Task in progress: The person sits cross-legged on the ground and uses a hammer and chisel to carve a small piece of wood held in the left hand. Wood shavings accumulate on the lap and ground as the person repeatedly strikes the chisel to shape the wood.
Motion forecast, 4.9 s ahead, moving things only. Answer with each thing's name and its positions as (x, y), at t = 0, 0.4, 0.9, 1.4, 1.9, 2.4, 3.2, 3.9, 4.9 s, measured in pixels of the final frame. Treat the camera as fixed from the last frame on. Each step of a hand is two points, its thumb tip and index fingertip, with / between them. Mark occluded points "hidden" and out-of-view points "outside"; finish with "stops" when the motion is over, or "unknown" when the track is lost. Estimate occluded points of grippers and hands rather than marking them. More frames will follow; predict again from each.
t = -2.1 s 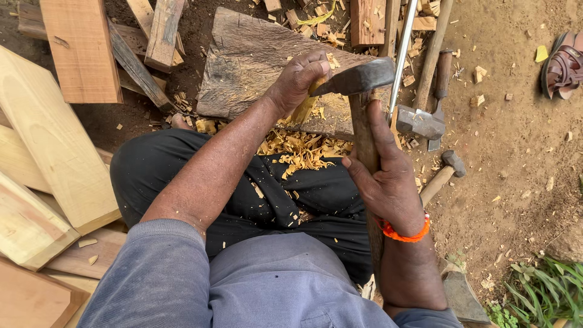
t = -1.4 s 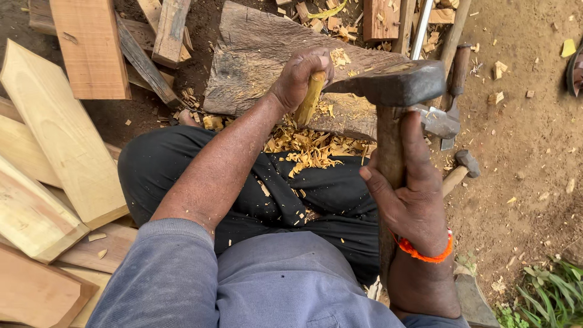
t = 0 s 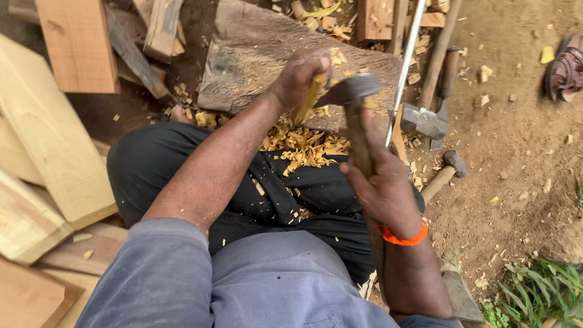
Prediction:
adze with wooden handle: (355, 123) (344, 122) (347, 124) (351, 123) (337, 119) (328, 123) (328, 124) (344, 116) (335, 122)
small yellow wood piece: (309, 97) (308, 97) (310, 90) (311, 90) (308, 89) (306, 92) (306, 90) (305, 83) (305, 82)
left hand: (324, 59)/(323, 76) (325, 57)/(321, 73) (325, 55)/(321, 67) (329, 66)/(322, 74) (327, 61)/(323, 68) (323, 59)/(318, 66) (326, 55)/(319, 65) (318, 45)/(317, 63) (323, 44)/(319, 63)
right hand: (345, 166)/(369, 106) (338, 167)/(355, 110) (336, 162)/(354, 113) (344, 165)/(363, 112) (337, 163)/(350, 105) (326, 166)/(336, 107) (323, 164)/(333, 107) (340, 162)/(359, 108) (331, 166)/(345, 113)

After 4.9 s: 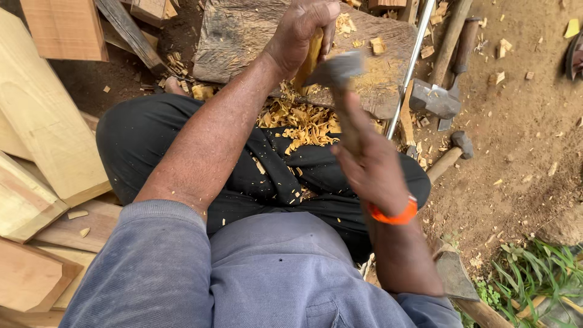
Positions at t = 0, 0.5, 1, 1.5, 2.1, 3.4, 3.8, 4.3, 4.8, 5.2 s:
adze with wooden handle: (343, 102) (329, 105) (351, 96) (339, 96) (352, 98) (384, 107) (375, 95) (408, 89) (406, 93) (401, 91)
left hand: (333, 14)/(326, 35) (336, 11)/(327, 36) (338, 11)/(330, 35) (337, 10)/(326, 35) (330, 1)/(327, 27) (331, 8)/(327, 35) (338, 6)/(337, 35) (344, 17)/(335, 40) (349, 21)/(336, 43) (349, 19)/(333, 41)
right hand: (336, 150)/(354, 93) (329, 151)/(344, 90) (339, 139)/(361, 82) (337, 145)/(345, 82) (344, 147)/(363, 88) (360, 149)/(403, 87) (360, 147)/(394, 87) (369, 143)/(412, 80) (369, 133)/(425, 62) (374, 142)/(425, 80)

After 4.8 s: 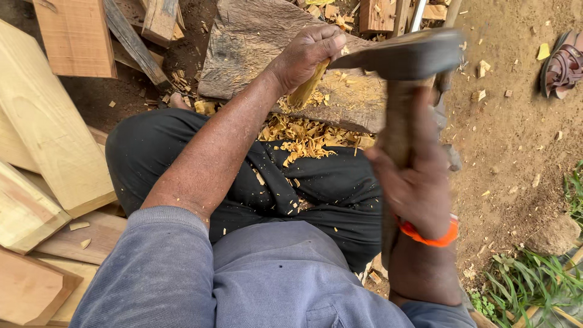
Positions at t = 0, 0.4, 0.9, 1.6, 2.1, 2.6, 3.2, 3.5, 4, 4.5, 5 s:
adze with wooden handle: (399, 105) (394, 103) (339, 114) (382, 102) (400, 108) (385, 106) (369, 109) (354, 106) (358, 107) (398, 113) (399, 109)
small yellow wood piece: (310, 80) (308, 79) (299, 93) (304, 84) (304, 87) (306, 79) (307, 89) (301, 94) (304, 89) (311, 84) (309, 85)
left hand: (344, 39)/(332, 59) (344, 38)/(329, 57) (345, 47)/(326, 60) (338, 44)/(328, 62) (344, 45)/(325, 66) (330, 22)/(324, 53) (346, 53)/(329, 66) (346, 46)/(326, 64) (346, 49)/(325, 62) (340, 35)/(328, 58) (342, 41)/(326, 62)
right hand: (365, 142)/(415, 77) (370, 150)/(416, 92) (335, 160)/(353, 105) (359, 147)/(401, 94) (365, 152)/(406, 91) (364, 152)/(404, 97) (350, 155)/(381, 94) (347, 153)/(371, 95) (346, 149)/(369, 91) (372, 158)/(424, 98) (375, 155)/(427, 93)

